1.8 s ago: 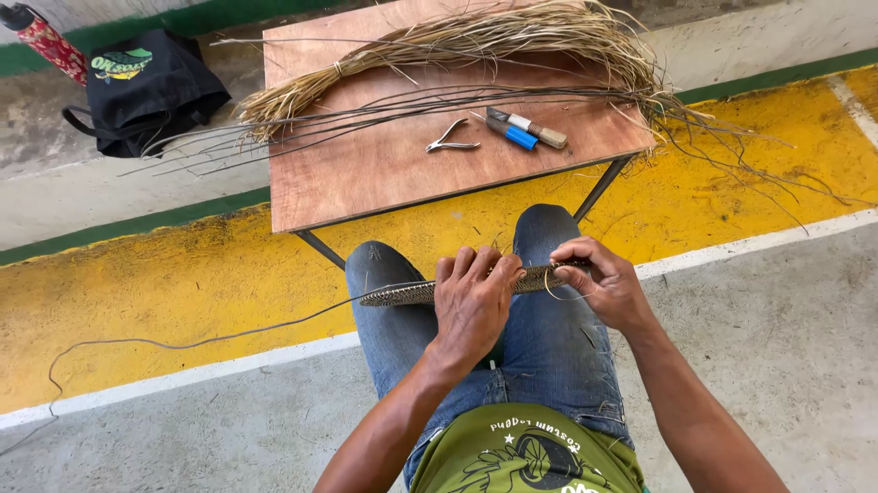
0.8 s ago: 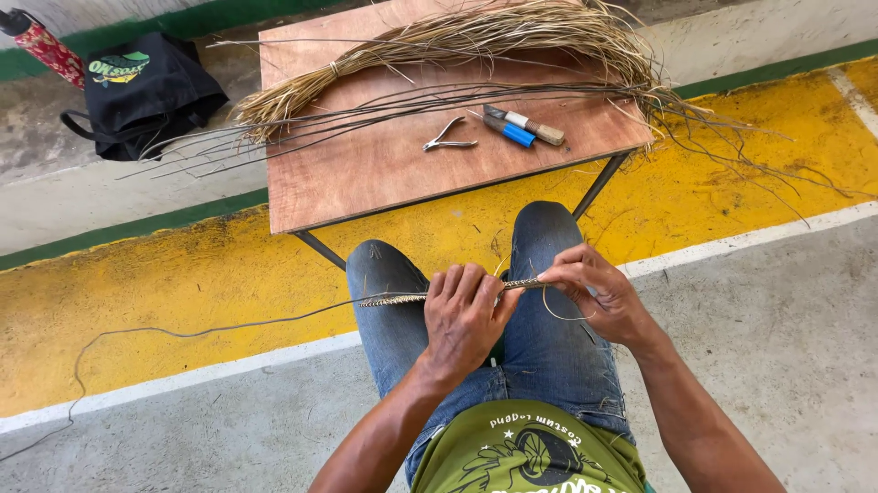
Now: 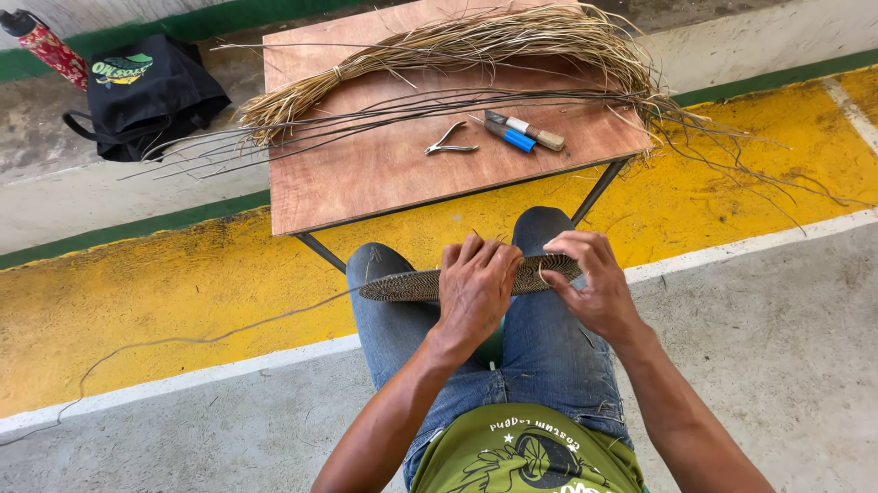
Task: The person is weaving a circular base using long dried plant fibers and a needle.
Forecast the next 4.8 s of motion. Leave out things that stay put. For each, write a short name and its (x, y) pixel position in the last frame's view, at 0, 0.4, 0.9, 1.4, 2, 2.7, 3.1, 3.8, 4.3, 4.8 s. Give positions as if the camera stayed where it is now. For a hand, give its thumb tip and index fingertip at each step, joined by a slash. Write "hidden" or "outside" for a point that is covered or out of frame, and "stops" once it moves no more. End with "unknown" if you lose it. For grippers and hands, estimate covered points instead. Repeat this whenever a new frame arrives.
short pale fiber strand: (542, 274) (545, 244) (548, 221) (549, 232) (553, 241) (547, 236) (549, 255) (542, 226) (538, 210) (538, 242)
long dark fiber strand: (185, 340) (183, 319) (183, 321) (183, 322) (184, 327) (185, 318) (181, 320) (184, 315) stops
left hand: (523, 262)/(518, 255) (525, 255)/(519, 251) (526, 248)/(519, 244) (527, 251)/(520, 247) (513, 265)/(544, 227) (519, 255)/(538, 221) (526, 255)/(526, 248) (527, 247)/(522, 244) (539, 252)/(525, 246) (536, 252)/(528, 244)
right hand: (540, 275)/(550, 246) (549, 239)/(555, 238) (548, 216)/(546, 200) (545, 224)/(543, 216) (548, 241)/(536, 237) (547, 258)/(542, 248) (596, 211)/(593, 219) (541, 241)/(545, 233) (542, 225)/(548, 200) (541, 233)/(535, 220)

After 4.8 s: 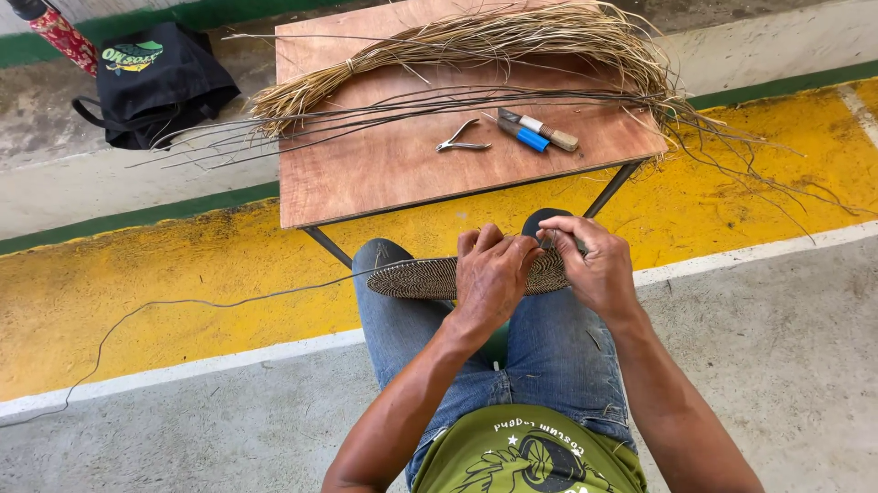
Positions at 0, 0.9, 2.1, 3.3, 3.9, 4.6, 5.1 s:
long dark fiber strand: (189, 301) (192, 305) (191, 332) (189, 321) stops
left hand: (544, 253)/(536, 244) (525, 262)/(545, 225) (527, 255)/(534, 233) (547, 258)/(540, 244) (526, 266)/(546, 235) (528, 258)/(540, 234) (525, 260)/(532, 243)
right hand: (549, 234)/(544, 221) (553, 241)/(547, 231) (546, 262)/(552, 247) (549, 252)/(544, 235) (552, 253)/(547, 239) (540, 259)/(544, 248) (547, 239)/(553, 232)

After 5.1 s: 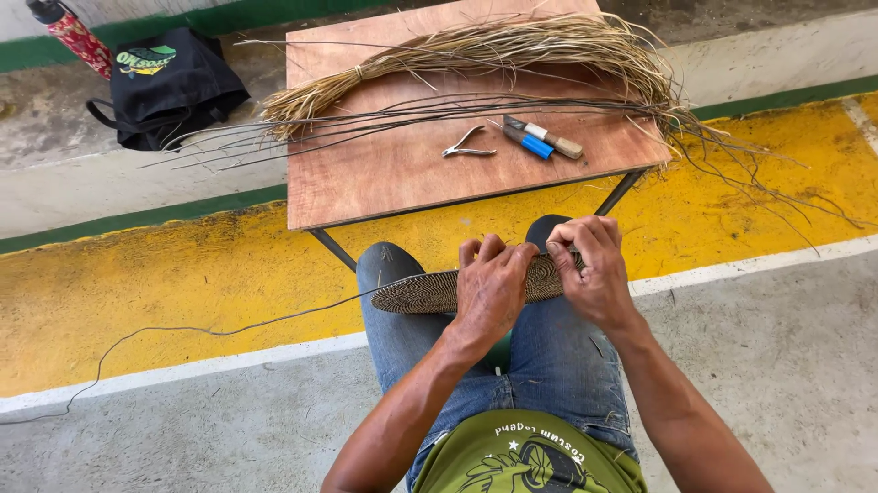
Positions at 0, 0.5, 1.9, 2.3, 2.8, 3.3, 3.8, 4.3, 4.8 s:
blue-handled needle awl: (528, 142) (528, 142) (528, 142) (528, 142) (528, 142) (528, 142) (528, 142) (516, 140) (558, 164)
short pale fiber strand: hidden (544, 250) hidden hidden hidden hidden (526, 240) stops
long dark fiber strand: (192, 329) (186, 334) (184, 328) (182, 325) (182, 323) (191, 316) (187, 317) (182, 318) (184, 309)
left hand: (526, 266)/(534, 249) (540, 263)/(529, 257) (521, 259)/(517, 250) (526, 240)/(505, 250) (518, 261)/(509, 245) (523, 263)/(522, 254) (528, 261)/(522, 254) (527, 258)/(526, 252) (526, 258)/(528, 248)
right hand: (548, 246)/(554, 239) (550, 252)/(550, 234) (537, 262)/(539, 251) (538, 265)/(540, 255) (536, 263)/(539, 252) (537, 247)/(534, 245) (533, 243)/(536, 238) (514, 153)/(523, 133) (549, 174)/(565, 158)

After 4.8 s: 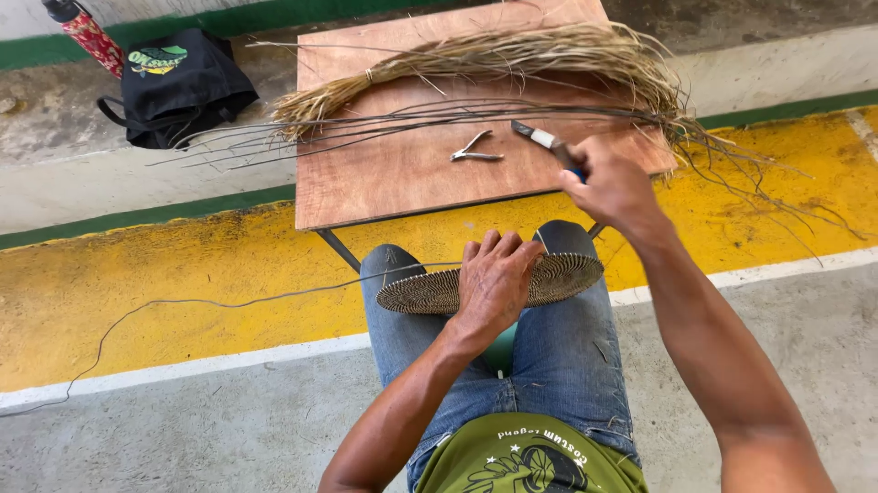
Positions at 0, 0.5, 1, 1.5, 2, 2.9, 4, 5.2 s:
blue-handled needle awl: (572, 167) (553, 332) (544, 321) (557, 343) (525, 146) hidden (580, 280) (857, 188)
long pale fiber strand: hidden hidden hidden hidden hidden hidden (536, 214) (696, 148)
long dark fiber strand: (199, 301) (203, 307) (204, 304) (201, 315) (192, 316) (179, 313) (189, 313) (187, 311)
right hand: (562, 176)/(579, 160) (543, 311)/(541, 312) (551, 293)/(535, 304) (558, 310)/(540, 320) (518, 155)/(538, 142) (528, 100)/(510, 89) (545, 278)/(537, 271) (873, 120)/(866, 143)

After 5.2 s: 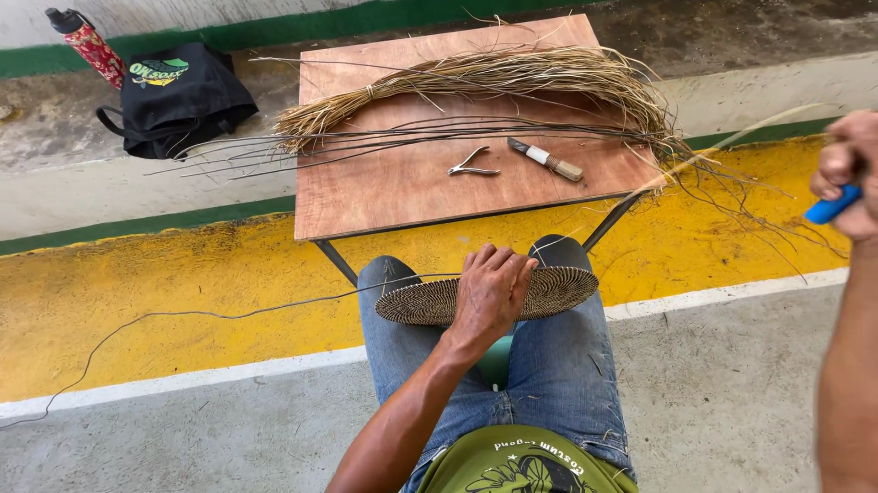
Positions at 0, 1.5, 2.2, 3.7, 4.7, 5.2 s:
blue-handled needle awl: (837, 204) (594, 262) (591, 270) hidden hidden hidden
long pale fiber strand: (686, 164) (626, 188) (642, 168) (586, 180) hidden hidden
left hand: (533, 266)/(529, 264) (535, 279)/(536, 270) (541, 282)/(538, 275) (527, 256)/(537, 248) (525, 262)/(532, 250) (528, 269)/(535, 256)
right hand: (850, 141)/(844, 163) (561, 259)/(561, 254) (558, 269)/(553, 274) (545, 262)/(551, 248) unknown

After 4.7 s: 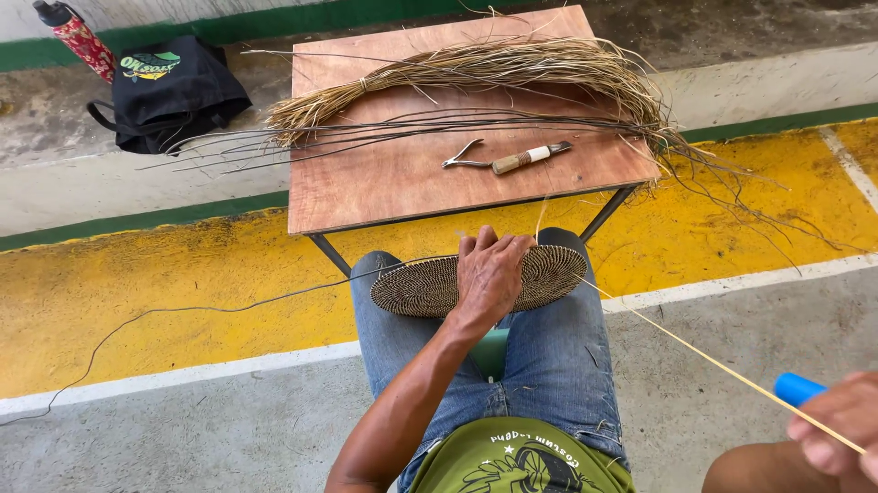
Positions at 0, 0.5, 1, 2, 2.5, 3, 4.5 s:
blue-handled needle awl: hidden hidden (839, 404) (580, 256) (573, 255) hidden hidden
long pale fiber strand: hidden hidden (661, 400) (573, 320) (609, 232) (606, 198) (536, 218)
left hand: (525, 252)/(532, 240) (528, 260)/(535, 246) (528, 259)/(536, 247) (531, 268)/(531, 255) (535, 268)/(536, 257) (537, 265)/(532, 261) (527, 244)/(524, 241)

